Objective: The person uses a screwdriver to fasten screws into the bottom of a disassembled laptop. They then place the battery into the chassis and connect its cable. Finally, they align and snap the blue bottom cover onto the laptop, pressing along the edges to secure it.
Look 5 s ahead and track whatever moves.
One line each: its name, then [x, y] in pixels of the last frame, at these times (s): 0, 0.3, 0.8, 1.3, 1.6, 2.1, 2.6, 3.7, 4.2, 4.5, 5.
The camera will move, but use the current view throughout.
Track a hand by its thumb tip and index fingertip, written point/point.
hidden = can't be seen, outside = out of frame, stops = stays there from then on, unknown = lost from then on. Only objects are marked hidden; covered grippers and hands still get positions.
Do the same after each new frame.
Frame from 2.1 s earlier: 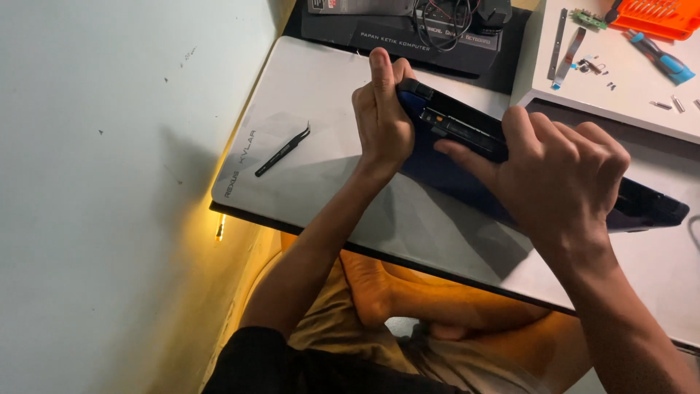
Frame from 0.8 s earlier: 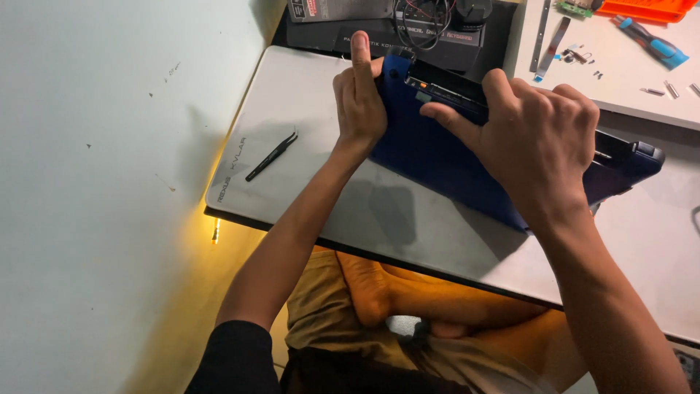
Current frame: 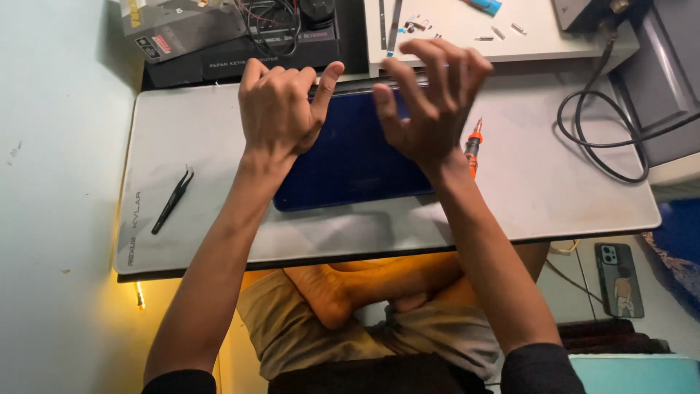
blue laptop: [361, 142] [374, 143] [365, 147] [336, 87] [379, 77] [345, 129] [311, 100] [307, 159] [320, 157] [317, 143] [316, 138]
left hand: [342, 72]/[304, 104] [348, 64]/[319, 107] [489, 97]/[438, 112] outside/[331, 32] outside/[270, 64] [462, 39]/[385, 42] outside/[228, 35] [281, 66]/[257, 115] [357, 93]/[313, 122] [325, 56]/[303, 104] [361, 172]/[331, 98]
right hand: [385, 83]/[394, 67] [489, 94]/[462, 88] [503, 108]/[472, 127] [418, 143]/[411, 126] [495, 58]/[475, 29] [443, 50]/[437, 87] [346, 127]/[413, 121] [275, 136]/[352, 126] [419, 82]/[418, 115] [381, 169]/[398, 99] [386, 174]/[387, 141]

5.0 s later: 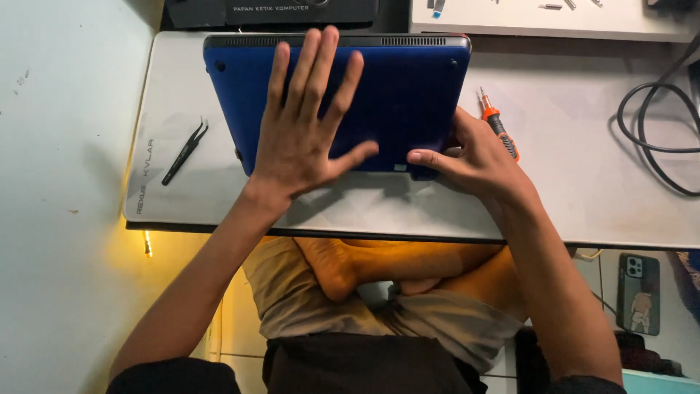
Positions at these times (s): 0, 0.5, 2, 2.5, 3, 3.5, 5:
blue laptop: [339, 107] [332, 106] [353, 114] [355, 118] [350, 118] [329, 147] outside
left hand: [384, 150]/[361, 63] [324, 177]/[325, 99] [308, 147]/[283, 101] [319, 165]/[258, 84] [296, 139]/[247, 81] [247, 169]/[257, 161] outside
right hand: [410, 156]/[416, 119] [409, 156]/[408, 121] [427, 120]/[441, 100] [443, 127]/[453, 69] [432, 134]/[464, 61] [443, 129]/[423, 122] outside

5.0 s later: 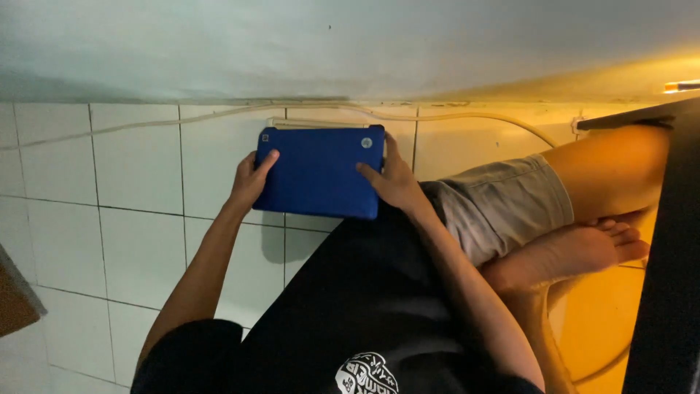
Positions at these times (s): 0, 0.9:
blue laptop: [319, 172] [347, 217]
left hand: [285, 148]/[278, 151] [355, 172]/[346, 172]
right hand: [357, 164]/[382, 136] [379, 209]/[385, 183]

